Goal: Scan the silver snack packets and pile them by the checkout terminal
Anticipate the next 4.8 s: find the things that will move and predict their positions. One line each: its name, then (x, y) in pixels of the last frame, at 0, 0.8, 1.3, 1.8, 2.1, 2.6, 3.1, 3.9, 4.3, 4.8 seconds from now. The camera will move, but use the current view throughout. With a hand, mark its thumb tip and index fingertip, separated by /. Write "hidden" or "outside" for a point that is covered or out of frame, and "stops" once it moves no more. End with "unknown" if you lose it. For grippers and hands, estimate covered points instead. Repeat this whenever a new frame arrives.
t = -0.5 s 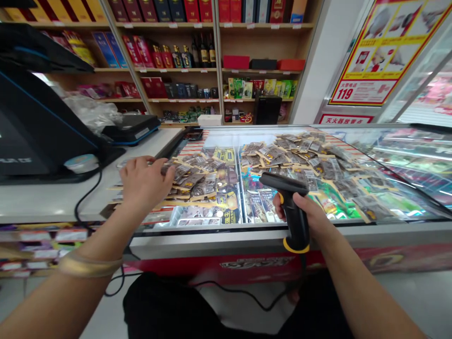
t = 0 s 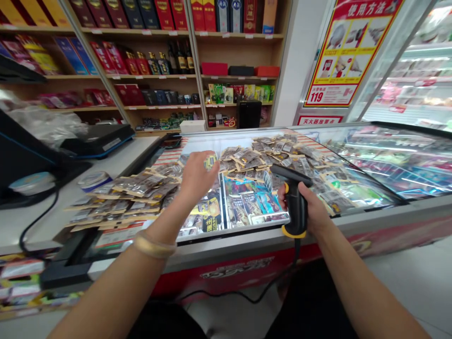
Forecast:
black and yellow barcode scanner: (295, 194) (315, 195) (308, 201) (303, 199) (303, 201) (239, 197) (226, 201) (314, 185) (310, 185) (285, 195)
silver snack packet: hidden (250, 167) (253, 174) (256, 174) (253, 173) (138, 162) (118, 181) hidden hidden hidden
silver snack packet: hidden hidden hidden hidden hidden hidden hidden (253, 158) (251, 161) (241, 173)
left hand: (216, 162)/(215, 155) (256, 176)/(248, 171) (257, 185)/(253, 177) (258, 185)/(253, 177) (258, 182)/(252, 174) (140, 168)/(127, 154) (123, 176)/(120, 172) (252, 162)/(245, 153) (249, 170)/(243, 163) (244, 182)/(236, 180)
right hand: (300, 183)/(285, 194) (321, 186)/(302, 195) (315, 196)/(298, 205) (311, 196)/(292, 205) (312, 194)/(292, 204) (239, 189)/(230, 200) (224, 192)/(216, 204) (319, 176)/(302, 185) (314, 176)/(299, 184) (287, 185)/(273, 198)

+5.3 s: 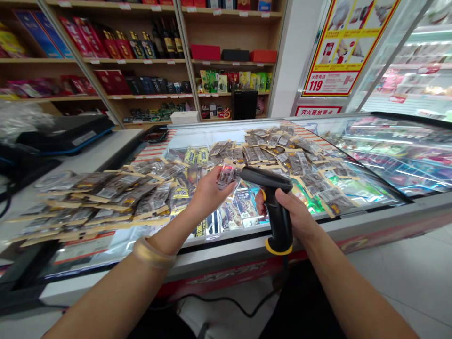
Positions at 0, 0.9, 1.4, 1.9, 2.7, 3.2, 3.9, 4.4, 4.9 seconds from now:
black and yellow barcode scanner: (275, 200) (230, 200) (225, 202) (280, 167) (282, 173) (274, 187) (273, 190) (272, 187) (216, 196)
silver snack packet: (229, 175) (92, 162) (105, 179) hidden hidden hidden hidden hidden hidden
silver snack packet: hidden hidden hidden hidden (217, 161) (222, 165) (223, 167) (212, 162) (97, 181)
left hand: (234, 184)/(225, 182) (107, 169)/(90, 148) (117, 177)/(111, 167) (207, 146)/(203, 140) (217, 157)/(216, 154) (216, 168)/(217, 155) (217, 169)/(218, 155) (214, 165)/(208, 152) (107, 177)/(102, 161)
right hand: (277, 190)/(265, 201) (230, 187)/(218, 204) (223, 191)/(215, 207) (281, 151)/(269, 168) (282, 159)/(272, 176) (271, 174)/(263, 190) (268, 177)/(262, 190) (269, 174)/(262, 188) (209, 182)/(209, 199)

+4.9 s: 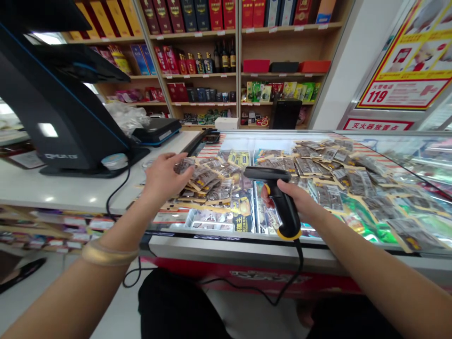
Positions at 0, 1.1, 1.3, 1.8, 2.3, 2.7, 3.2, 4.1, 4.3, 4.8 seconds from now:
black and yellow barcode scanner: (280, 195) (330, 178) (340, 181) (340, 184) (336, 190) (337, 190) (293, 185) (286, 185) (322, 172) (335, 176)
silver snack packet: hidden hidden (267, 160) (264, 162) (277, 159) (278, 159) (199, 154) hidden hidden hidden
left hand: (191, 165)/(186, 152) (251, 157)/(248, 147) (270, 162)/(261, 154) (269, 169)/(259, 155) (273, 164)/(273, 151) (273, 165)/(275, 151) (187, 157)/(188, 149) (199, 157)/(188, 144) (232, 152)/(226, 139) (267, 165)/(252, 161)
right hand: (278, 182)/(270, 197) (332, 163)/(317, 178) (343, 165)/(328, 179) (340, 170)/(325, 185) (336, 176)/(323, 191) (336, 177)/(323, 192) (291, 173)/(282, 188) (286, 171)/(273, 186) (324, 156)/(309, 172) (336, 160)/(320, 175)

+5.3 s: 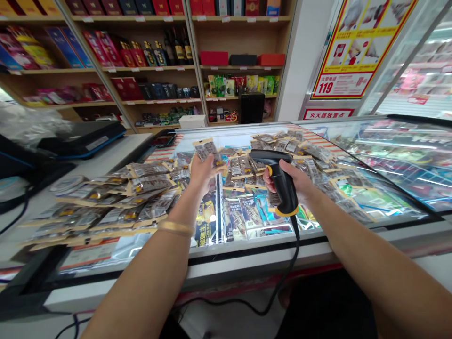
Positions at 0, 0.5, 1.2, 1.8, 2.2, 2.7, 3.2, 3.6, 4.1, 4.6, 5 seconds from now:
black and yellow barcode scanner: (281, 176) (277, 186) (282, 178) (243, 181) (218, 196) (278, 166) (282, 167) (282, 169) (282, 173) (279, 178) (280, 177)
silver snack packet: (229, 164) (230, 161) (241, 164) (113, 163) (98, 191) hidden hidden hidden hidden hidden hidden
silver snack packet: hidden hidden hidden hidden hidden (236, 167) (236, 167) (232, 168) (228, 169) (232, 169) (226, 166)
right hand: (278, 160)/(268, 176) (273, 171)/(264, 186) (280, 163)/(272, 179) (240, 166)/(234, 184) (212, 181)/(211, 199) (277, 152)/(268, 168) (281, 151)/(273, 169) (279, 153)/(270, 170) (280, 157)/(270, 173) (279, 164)/(269, 179) (279, 162)/(268, 179)

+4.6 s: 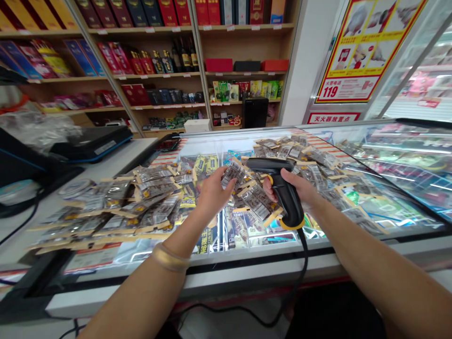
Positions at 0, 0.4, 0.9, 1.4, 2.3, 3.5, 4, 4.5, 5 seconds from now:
black and yellow barcode scanner: (282, 186) (283, 184) (218, 198) (212, 203) (288, 185) (283, 197) (282, 191) (216, 199) (224, 203)
silver snack packet: (234, 175) (229, 172) (115, 190) (123, 187) hidden hidden hidden hidden hidden
silver snack packet: (257, 202) (257, 202) (257, 202) (257, 202) (257, 202) (236, 184) (232, 182) (115, 193) hidden
left hand: (234, 180)/(233, 174) (230, 176)/(226, 165) (133, 187)/(122, 171) (140, 188)/(130, 177) (257, 206)/(241, 193) (237, 183)/(237, 176) (232, 180)/(233, 174) (122, 184)/(108, 163) (136, 194)/(131, 178)
right hand: (282, 171)/(272, 186) (282, 169)/(271, 186) (212, 182)/(210, 200) (206, 187)/(206, 204) (287, 170)/(278, 186) (281, 182)/(271, 196) (282, 177)/(272, 194) (212, 184)/(209, 203) (222, 187)/(218, 205)

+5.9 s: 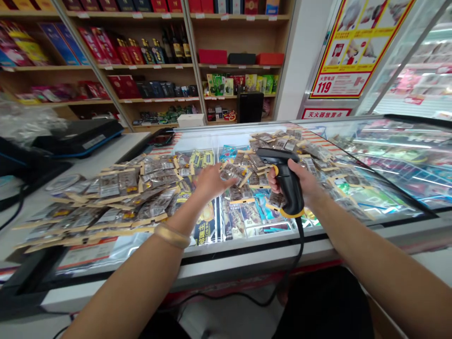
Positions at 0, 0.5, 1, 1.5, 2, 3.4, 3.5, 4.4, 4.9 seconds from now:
black and yellow barcode scanner: (287, 176) (285, 180) (286, 185) (286, 185) (250, 182) (292, 170) (291, 170) (287, 179) (284, 182)
silver snack packet: (235, 173) (236, 168) (242, 170) (244, 171) (151, 153) hidden hidden hidden hidden
silver snack packet: (241, 193) (241, 193) (241, 193) (241, 193) (241, 193) (241, 193) (241, 188) (218, 162) (232, 169)
left hand: (239, 180)/(223, 165) (235, 168)/(229, 168) (238, 174)/(238, 166) (241, 175)/(241, 166) (146, 150)/(146, 138) (250, 199)/(231, 180) (247, 197)/(229, 177) (226, 170)/(222, 165) (239, 178)/(237, 169)
right hand: (287, 160)/(276, 178) (287, 165)/(276, 181) (288, 171)/(276, 187) (289, 170)/(274, 188) (251, 166)/(239, 186) (294, 154)/(283, 171) (293, 155)/(282, 172) (288, 164)/(276, 182) (285, 166)/(277, 184)

